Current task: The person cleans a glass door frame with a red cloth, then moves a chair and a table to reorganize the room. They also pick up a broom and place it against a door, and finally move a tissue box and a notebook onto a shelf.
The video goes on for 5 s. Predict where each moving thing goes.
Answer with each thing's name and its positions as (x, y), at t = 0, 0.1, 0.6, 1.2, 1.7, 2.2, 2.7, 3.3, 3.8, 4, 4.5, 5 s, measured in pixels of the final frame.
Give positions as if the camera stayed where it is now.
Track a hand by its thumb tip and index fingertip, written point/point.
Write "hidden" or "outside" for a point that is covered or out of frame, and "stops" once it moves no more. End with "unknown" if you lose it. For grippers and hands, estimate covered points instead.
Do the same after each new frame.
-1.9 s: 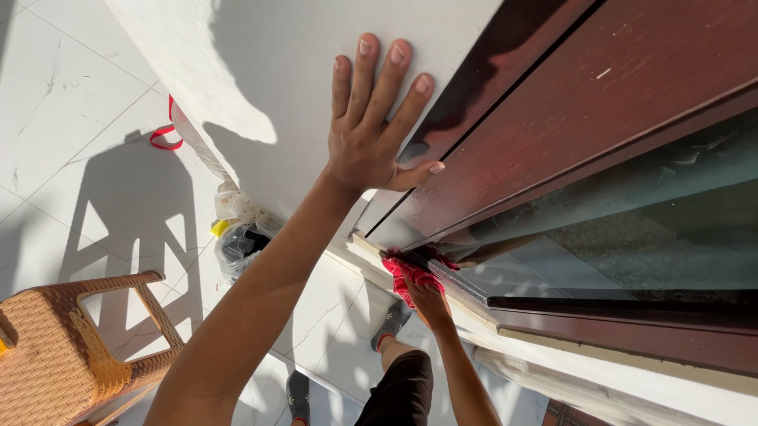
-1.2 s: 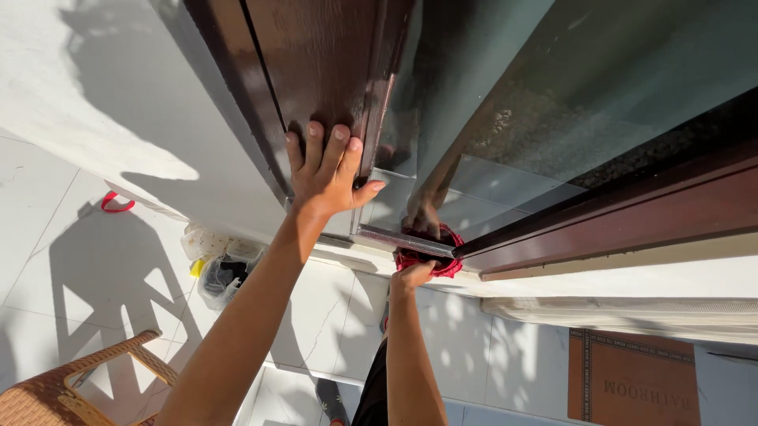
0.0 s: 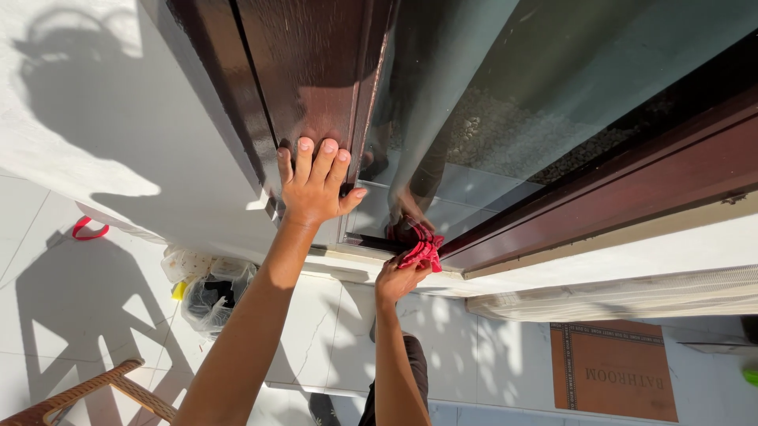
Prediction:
red checked cloth: (422, 250) (412, 247) (388, 282) outside outside outside outside outside outside outside outside outside
left hand: (362, 189)/(342, 150) (361, 187)/(341, 147) (356, 170)/(331, 130) (658, 386)/(664, 347) outside outside outside outside outside outside outside outside
right hand: (401, 255)/(418, 247) (390, 254)/(406, 245) (408, 278)/(400, 283) outside outside outside outside outside outside outside outside outside

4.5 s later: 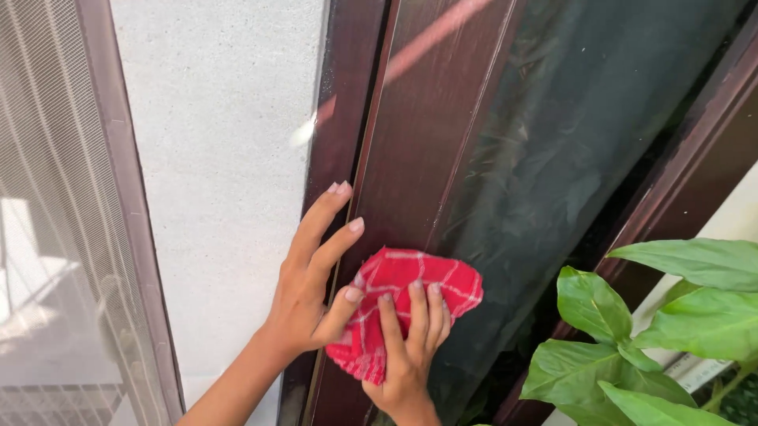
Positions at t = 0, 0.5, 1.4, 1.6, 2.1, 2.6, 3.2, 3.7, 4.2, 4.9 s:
red checked cloth: (403, 305) (398, 299) (403, 282) (402, 269) (416, 172) (519, 73) (665, 20) outside (702, 228) (663, 299)
glass door with dark red wooden frame: (527, 189) (518, 201) (511, 211) (504, 212) (474, 157) (474, 157) (474, 157) (474, 157) (474, 157) (443, 199)
left hand: (361, 281)/(359, 222) (350, 267)/(357, 197) (312, 277)/(350, 197) (297, 277)/(344, 191) (284, 289)/(321, 189) (387, 262)/(346, 188) (396, 266)/(361, 198) (413, 279)/(395, 214) (413, 284)/(404, 219) (393, 289)/(374, 233)
right hand: (354, 353)/(387, 295) (349, 340)/(383, 288) (357, 324)/(385, 271) (363, 312)/(383, 254) (381, 237)/(393, 149) (483, 134)/(522, 46) (600, 84)/(666, 10) (721, 33)/outside (679, 219)/(707, 203) (651, 288)/(649, 283)

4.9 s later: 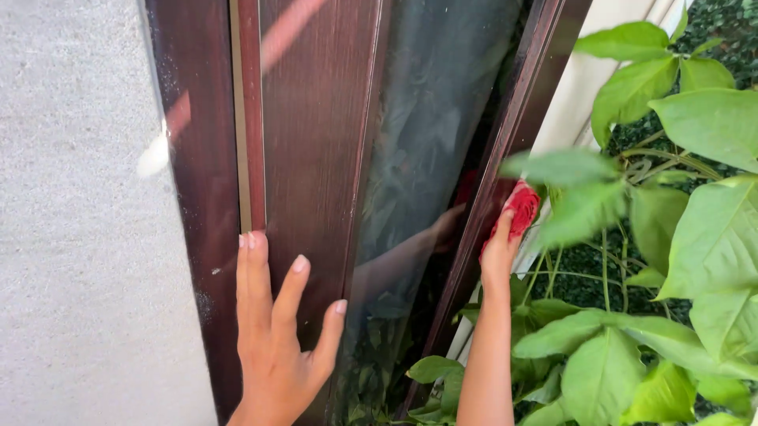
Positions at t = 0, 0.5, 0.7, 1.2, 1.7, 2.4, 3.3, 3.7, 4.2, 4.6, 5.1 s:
red checked cloth: (520, 211) (481, 216) (537, 140) (451, 262) (421, 266) (384, 310) (378, 162) (318, 362) (293, 391) (377, 268) (411, 317)
glass door with dark red wooden frame: (397, 213) (369, 212) (367, 230) (367, 231) (378, 217) (373, 211) (404, 230) (347, 210) (351, 235) (362, 207) (365, 242)
left hand: (336, 302)/(301, 257) (308, 335)/(239, 284) (310, 332)/(250, 286) (313, 334)/(268, 303) (310, 339)/(272, 317) (257, 375)/(263, 316) (232, 383)/(272, 313) outside/(263, 311) outside/(213, 366) (297, 401)/(253, 345) (310, 396)/(266, 355)
right hand: (512, 206)/(508, 201) (459, 230)/(495, 201) (505, 177)/(528, 158) (431, 271)/(463, 246) (387, 289)/(423, 251) (357, 332)/(374, 288) (377, 242)/(379, 202) (280, 410)/(280, 367) outside/(248, 400) (347, 308)/(360, 257) (389, 334)/(419, 307)

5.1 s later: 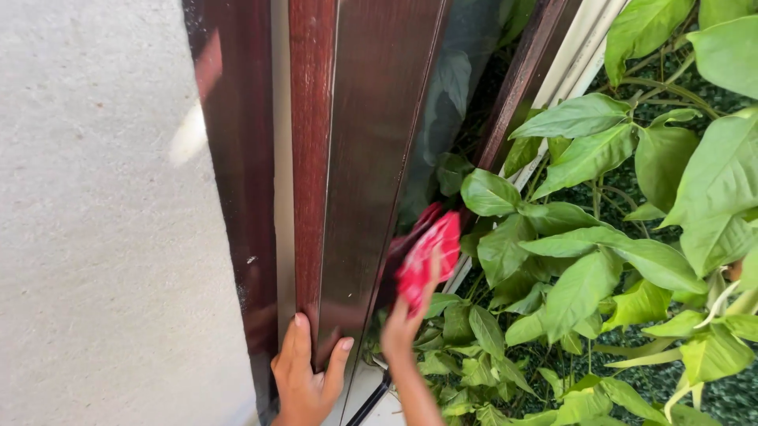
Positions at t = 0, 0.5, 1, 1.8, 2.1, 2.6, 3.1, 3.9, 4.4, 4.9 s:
red checked cloth: (430, 257) (600, 67) (481, 226) (449, 288) (461, 267) (440, 305) (421, 318) (389, 357) (402, 334) (373, 311)
glass door with dark red wooden frame: (409, 189) (414, 183) (398, 199) (376, 235) (363, 239) (368, 245) (385, 235) (382, 261) (376, 261) (383, 214)
left hand: (346, 341)/(301, 311) (339, 343)/(294, 318) (332, 352)/(275, 331) (338, 353)/(262, 334) (329, 365)/(301, 356) (330, 366)/(304, 359) (340, 354)/(299, 337) (331, 374)/(316, 340) (284, 388)/(304, 338) (248, 402)/(304, 342)
right hand: (411, 275)/(436, 246) (536, 110)/(590, 80) (471, 234)/(471, 225) (452, 282)/(450, 273) (460, 264)/(465, 256) (423, 318)/(424, 314) (406, 325)/(428, 311) (383, 364)/(380, 350) (390, 349)/(393, 337) (329, 351)/(354, 308)

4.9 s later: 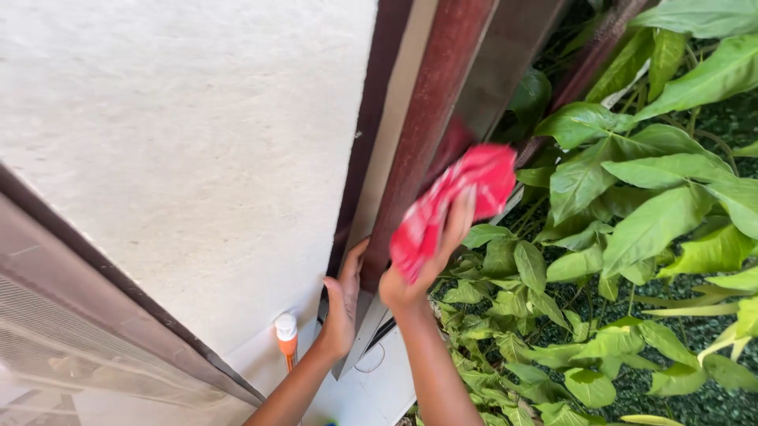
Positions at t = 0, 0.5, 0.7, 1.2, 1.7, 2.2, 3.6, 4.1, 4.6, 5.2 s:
red checked cloth: (452, 207) (416, 234) (391, 276) (445, 233) (455, 242) (431, 285) (461, 262) (418, 315) (443, 289) (449, 260)
glass door with dark red wooden frame: (468, 112) (478, 140) (458, 175) (444, 173) (416, 185) (410, 171) (357, 206) (340, 230) (346, 225) (339, 219)
left hand: (325, 277)/(369, 238) (318, 307)/(344, 275) (315, 304)/(340, 273) (381, 312)/(367, 281) (375, 320)/(362, 310) (379, 314)/(373, 309) (342, 346)/(337, 340) (305, 367)/(309, 359) (323, 358)/(316, 351) (322, 367)/(317, 361)
right hand: (404, 241)/(433, 203) (351, 252)/(385, 224) (347, 280)/(370, 263) (420, 258)/(436, 234) (435, 257)/(448, 246) (428, 291)/(423, 286) (459, 262)/(459, 257) (426, 304)/(424, 298) (442, 285)/(441, 281) (443, 268)/(453, 251)

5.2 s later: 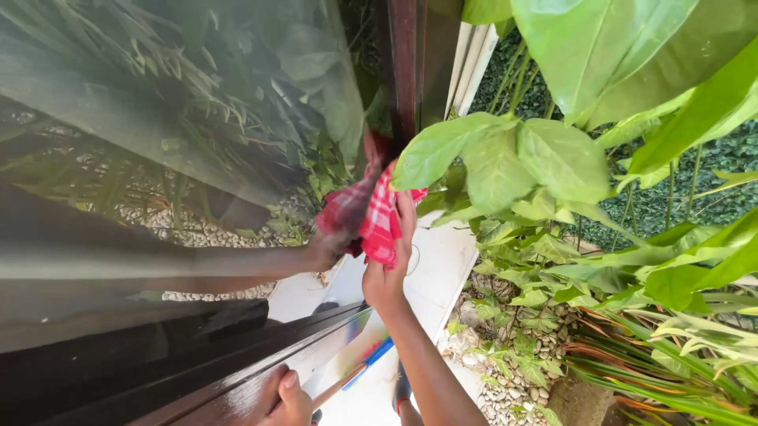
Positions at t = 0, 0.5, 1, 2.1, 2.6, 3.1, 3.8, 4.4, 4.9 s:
red checked cloth: (386, 213) (408, 240) (411, 235) (397, 244) (354, 305) (361, 306) (378, 282) (428, 213) (385, 300)
glass door with dark red wooden frame: (237, 189) (235, 195) hidden (231, 192) (217, 203) (223, 203) (232, 206) (248, 214) hidden
left hand: (295, 391)/(294, 374) (296, 398)/(302, 392) unknown
right hand: (381, 231)/(386, 196) (404, 247)/(400, 239) (405, 243)/(406, 232) (382, 260)/(385, 245) (345, 327)/(350, 300) (349, 332)/(357, 303) (364, 300)/(373, 274) (421, 211)/(424, 198) (381, 304)/(375, 299)

